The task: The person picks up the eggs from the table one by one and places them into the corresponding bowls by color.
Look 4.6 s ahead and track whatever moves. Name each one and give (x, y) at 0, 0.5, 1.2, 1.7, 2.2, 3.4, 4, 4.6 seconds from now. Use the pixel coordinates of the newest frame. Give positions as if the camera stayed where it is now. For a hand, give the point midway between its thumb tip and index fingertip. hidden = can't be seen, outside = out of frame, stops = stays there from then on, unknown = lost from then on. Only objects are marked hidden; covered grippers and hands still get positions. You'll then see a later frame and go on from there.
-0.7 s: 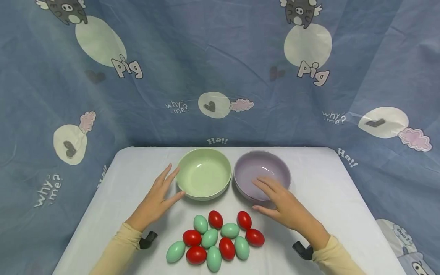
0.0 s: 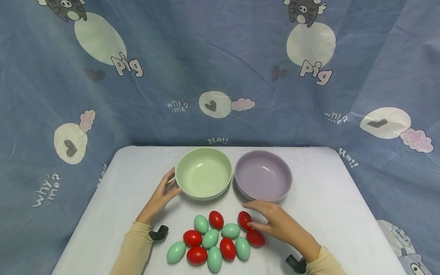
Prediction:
red egg: (244, 220) (244, 219) (245, 220) (245, 219) (241, 211) (208, 167) (197, 164) (193, 168)
right hand: (238, 215) (238, 215) (235, 220) (235, 219) (232, 211) (199, 167) (187, 164) (185, 169)

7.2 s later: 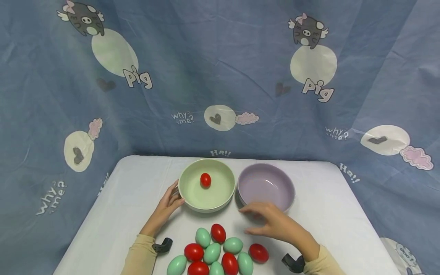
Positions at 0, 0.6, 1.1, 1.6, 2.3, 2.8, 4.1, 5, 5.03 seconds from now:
red egg: (258, 253) (258, 253) (258, 252) (259, 252) (258, 241) (253, 226) (224, 179) (212, 173) (212, 173)
right hand: (235, 222) (246, 243) (247, 254) (247, 253) (248, 241) (243, 226) (214, 179) (204, 174) (204, 174)

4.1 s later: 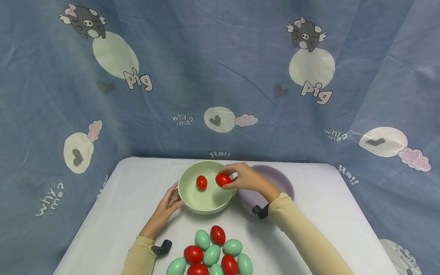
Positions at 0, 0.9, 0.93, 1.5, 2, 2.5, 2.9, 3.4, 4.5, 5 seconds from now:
red egg: (223, 180) (212, 175) (212, 175) (210, 176) (210, 178) (212, 181) (208, 184) stops
right hand: (214, 181) (204, 176) (203, 176) (203, 177) (203, 179) (203, 178) (202, 180) (205, 188) (213, 229) (208, 234)

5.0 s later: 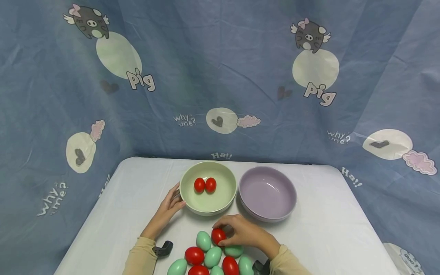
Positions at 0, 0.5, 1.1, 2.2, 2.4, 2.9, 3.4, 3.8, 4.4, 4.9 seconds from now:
red egg: (219, 236) (218, 236) (220, 230) (217, 198) (218, 194) (220, 184) stops
right hand: (209, 236) (209, 236) (211, 230) (209, 197) (209, 192) (210, 184) (210, 182) (212, 181) (211, 180) (206, 178)

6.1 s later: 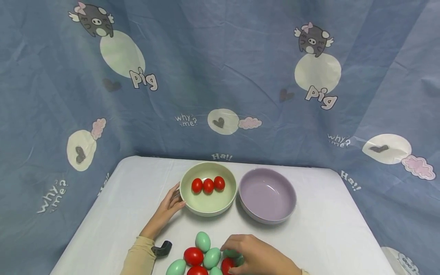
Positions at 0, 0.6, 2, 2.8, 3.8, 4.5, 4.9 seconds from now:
red egg: (228, 267) (229, 271) (229, 262) (225, 216) (208, 196) (198, 196) (197, 195)
right hand: (217, 262) (216, 274) (218, 266) (217, 216) (199, 196) (193, 199) (192, 198)

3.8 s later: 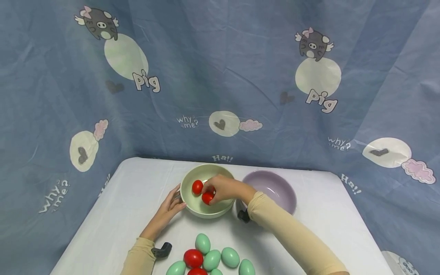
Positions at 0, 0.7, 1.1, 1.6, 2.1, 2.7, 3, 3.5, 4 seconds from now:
red egg: (208, 198) (199, 198) (198, 197) (201, 202) stops
right hand: (200, 198) (194, 200) (192, 199) (185, 199) (185, 214) (182, 254) (182, 259) (184, 266) (184, 264)

